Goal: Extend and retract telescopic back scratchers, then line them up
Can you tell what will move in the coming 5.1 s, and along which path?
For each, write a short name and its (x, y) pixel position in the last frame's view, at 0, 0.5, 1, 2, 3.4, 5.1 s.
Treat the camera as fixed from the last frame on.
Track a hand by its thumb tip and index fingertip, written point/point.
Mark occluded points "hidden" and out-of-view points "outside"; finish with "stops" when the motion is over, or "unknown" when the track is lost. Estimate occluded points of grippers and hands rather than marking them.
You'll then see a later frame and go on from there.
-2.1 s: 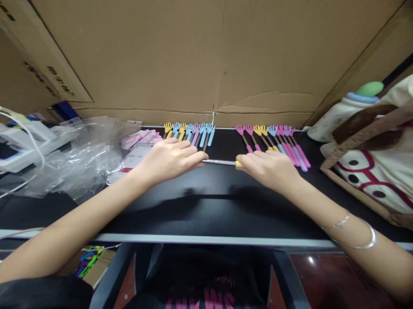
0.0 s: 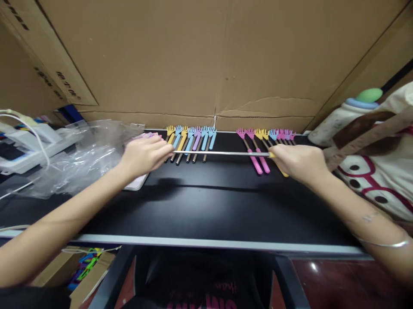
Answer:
yellow telescopic back scratcher: (223, 154) (223, 165) (226, 144) (225, 146) (222, 151) (225, 157)
left hand: (172, 153)/(166, 154) (208, 163)/(199, 165) (143, 135)/(134, 137) (125, 137)/(119, 138) (129, 143)/(119, 146) (181, 155)/(170, 155)
right hand: (270, 153)/(275, 156) (235, 167)/(243, 167) (304, 154)/(313, 154) (320, 157)/(324, 157) (312, 162)/(319, 166) (267, 163)/(277, 168)

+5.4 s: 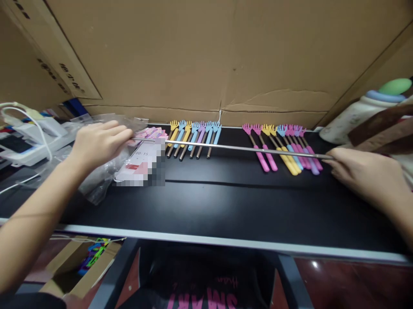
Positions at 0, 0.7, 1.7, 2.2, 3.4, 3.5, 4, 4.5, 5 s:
yellow telescopic back scratcher: (231, 148) (227, 154) (231, 158) (231, 159) (233, 164) (234, 165) (231, 157) stops
left hand: (133, 139)/(125, 145) (126, 142)/(116, 145) (172, 148)/(163, 151) (196, 155)/(185, 157) (225, 164)/(214, 164) (225, 164)/(213, 165) (208, 156)/(201, 153) (212, 158)/(206, 156) (209, 158)/(205, 149)

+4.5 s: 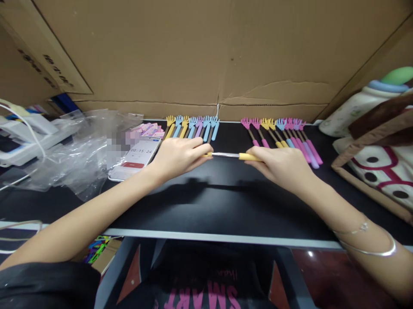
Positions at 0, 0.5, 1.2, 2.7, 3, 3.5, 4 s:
yellow telescopic back scratcher: (230, 155) (232, 153) (231, 155) (228, 170) (230, 176) (253, 177) (249, 174)
left hand: (209, 154)/(203, 152) (207, 153)/(202, 144) (205, 156)/(201, 148) (205, 169)/(203, 164) (208, 171)/(207, 165) (199, 159)/(201, 159) (198, 159)/(199, 158)
right hand: (245, 161)/(251, 158) (249, 160)/(252, 155) (248, 162)/(249, 158) (242, 174)/(241, 171) (239, 180)/(231, 177) (256, 177)/(247, 173) (253, 175)/(243, 164)

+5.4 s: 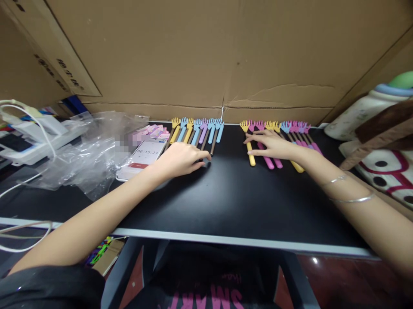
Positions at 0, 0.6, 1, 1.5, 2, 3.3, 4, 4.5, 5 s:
yellow telescopic back scratcher: (248, 143) (254, 143) (260, 143) (265, 145) stops
blue telescopic back scratcher: (216, 136) (216, 136) (216, 136) (216, 136) (216, 136) (216, 136) (216, 136) (223, 144) (230, 166)
blue handle sleeve: (220, 133) (220, 133) (220, 133) (220, 133) (220, 133) (220, 133) (220, 133) (234, 137) (244, 142)
pink telescopic back scratcher: (261, 145) (261, 146) (267, 146) (272, 146) (275, 145) stops
pink telescopic back scratcher: (270, 145) (270, 145) (273, 146) (277, 145) stops
left hand: (203, 162)/(206, 158) (204, 162)/(208, 158) (202, 163)/(206, 160) (204, 162)/(205, 161) (205, 162)/(206, 160) (211, 168)/(213, 164) (214, 171)/(218, 155) (218, 174)/(225, 165) (229, 194)/(238, 195)
right hand: (248, 153)/(243, 145) (253, 151)/(247, 142) (261, 152)/(254, 142) (265, 151)/(259, 143) (252, 152)/(247, 147) (227, 184)/(221, 169) (227, 183)/(220, 166) (232, 167)/(228, 164) (245, 154)/(245, 150)

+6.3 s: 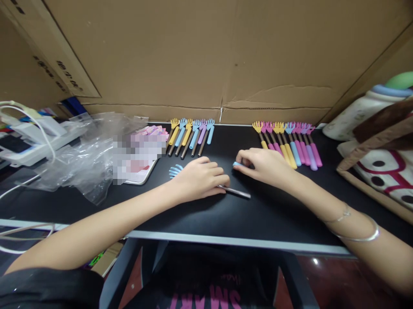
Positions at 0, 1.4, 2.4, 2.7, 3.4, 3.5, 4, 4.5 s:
blue telescopic back scratcher: (210, 183) (195, 157) (199, 160) (199, 160) (202, 163) (202, 163) (205, 165) (209, 159)
blue handle sleeve: (240, 166) (248, 167) (254, 166) (254, 167) (255, 167) (256, 167) (255, 163) (256, 164)
left hand: (227, 190)/(222, 184) (214, 160)/(214, 157) (215, 164)/(216, 161) (215, 164)/(217, 160) (217, 165)/(218, 164) (217, 165)/(219, 166) (218, 166)/(221, 167) (217, 162)/(222, 156)

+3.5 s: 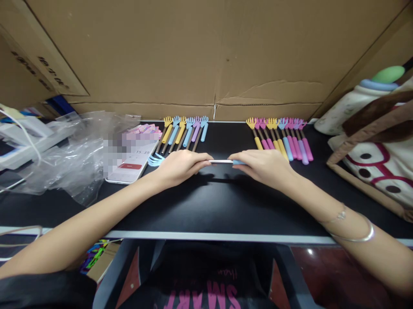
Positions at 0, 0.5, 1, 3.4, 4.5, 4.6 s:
blue telescopic back scratcher: (196, 160) (198, 162) (201, 156) (207, 158) (207, 155) (207, 155)
left hand: (210, 162)/(212, 163) (210, 163)/(214, 164) (210, 159)/(215, 153) (208, 159)/(211, 156) (208, 157)/(213, 150) (208, 157)/(214, 151)
right hand: (234, 164)/(232, 161) (234, 162)/(235, 156) (232, 162)/(239, 159) (283, 230)/(263, 228) (235, 159)/(236, 159) (235, 160)/(235, 164)

